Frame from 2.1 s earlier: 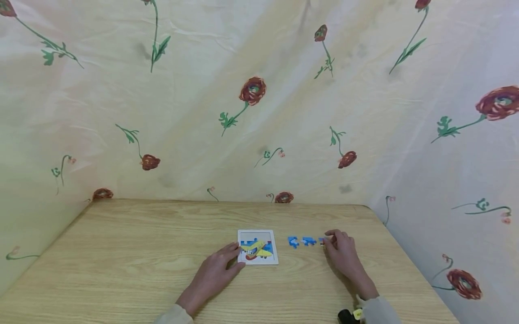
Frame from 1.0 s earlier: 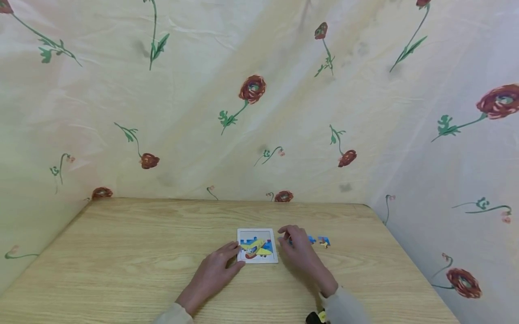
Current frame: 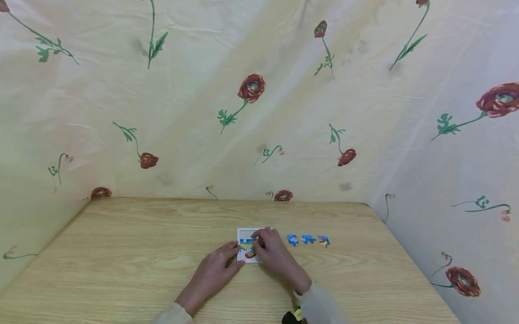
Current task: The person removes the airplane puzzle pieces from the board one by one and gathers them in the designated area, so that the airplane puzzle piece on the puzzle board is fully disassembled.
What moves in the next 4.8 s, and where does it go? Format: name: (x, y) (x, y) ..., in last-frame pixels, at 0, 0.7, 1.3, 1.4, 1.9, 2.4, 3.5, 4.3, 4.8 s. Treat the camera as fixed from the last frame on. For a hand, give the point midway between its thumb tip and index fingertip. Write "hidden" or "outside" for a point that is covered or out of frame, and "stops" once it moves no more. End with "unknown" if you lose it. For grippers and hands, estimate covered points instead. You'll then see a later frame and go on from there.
blue puzzle piece with yellow wing: (246, 244) (245, 244) (245, 244) (245, 243) (246, 242) (246, 243) (246, 242) (252, 242) (263, 245)
right hand: (261, 241) (258, 242) (258, 241) (258, 240) (257, 240) (257, 241) (256, 239) (264, 239) (275, 241)

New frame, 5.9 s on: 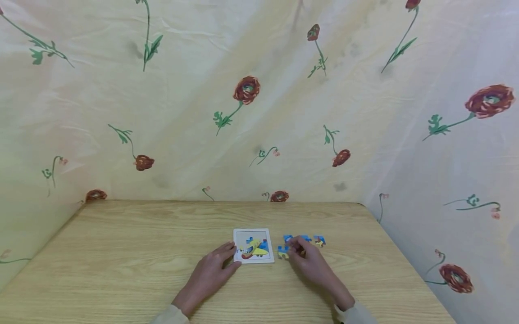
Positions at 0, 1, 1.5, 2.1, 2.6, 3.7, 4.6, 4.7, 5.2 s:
blue puzzle piece with yellow wing: (284, 252) (293, 256) (293, 257) (293, 257) (293, 257) (293, 257) hidden hidden hidden
right hand: (296, 249) (306, 254) (305, 254) (306, 255) (307, 256) (305, 255) (288, 248) (285, 247) (274, 244)

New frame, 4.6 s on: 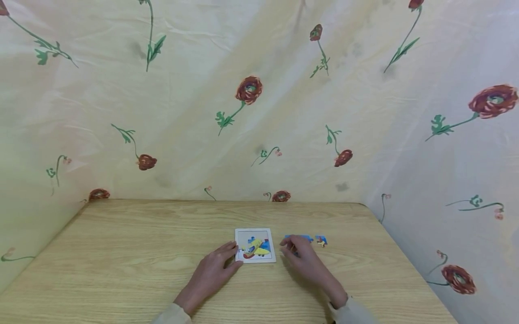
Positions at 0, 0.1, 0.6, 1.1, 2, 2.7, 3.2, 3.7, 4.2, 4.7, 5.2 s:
right hand: (290, 248) (286, 247) (275, 244) (266, 243) (261, 241) stops

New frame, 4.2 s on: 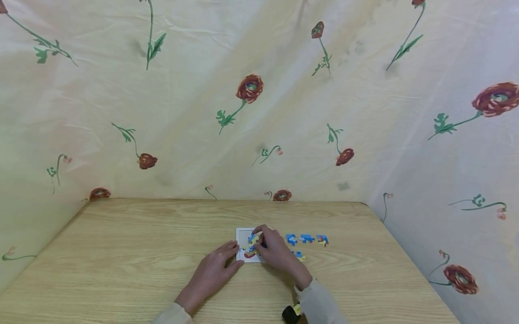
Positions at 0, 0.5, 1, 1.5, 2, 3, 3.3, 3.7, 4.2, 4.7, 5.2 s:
yellow and blue fuselage puzzle piece: (255, 239) (255, 239) (256, 239) (262, 239) (270, 239) (289, 243) (296, 244) (300, 245) (308, 247) (312, 251) (312, 254)
right hand: (262, 240) (262, 239) (264, 238) (270, 238) (278, 239) (298, 243) (305, 244) (309, 245) (317, 248) (321, 249) (322, 251)

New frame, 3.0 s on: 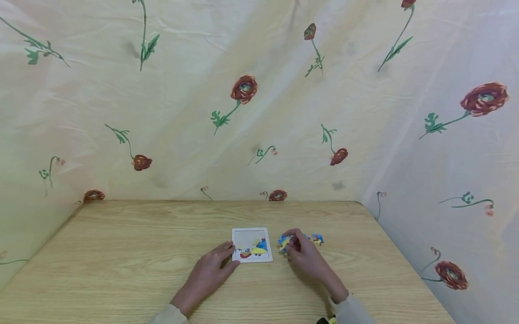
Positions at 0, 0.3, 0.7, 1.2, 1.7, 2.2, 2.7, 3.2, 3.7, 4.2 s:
yellow and blue fuselage puzzle piece: (285, 242) (291, 243) (295, 245) (303, 246) (307, 250) (307, 252) stops
right hand: (293, 242) (300, 243) (304, 244) (312, 247) (316, 248) (317, 250) stops

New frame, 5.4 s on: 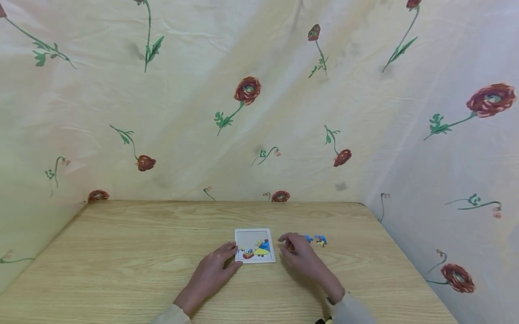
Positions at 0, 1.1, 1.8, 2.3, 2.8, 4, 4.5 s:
right hand: (288, 246) (268, 246) stops

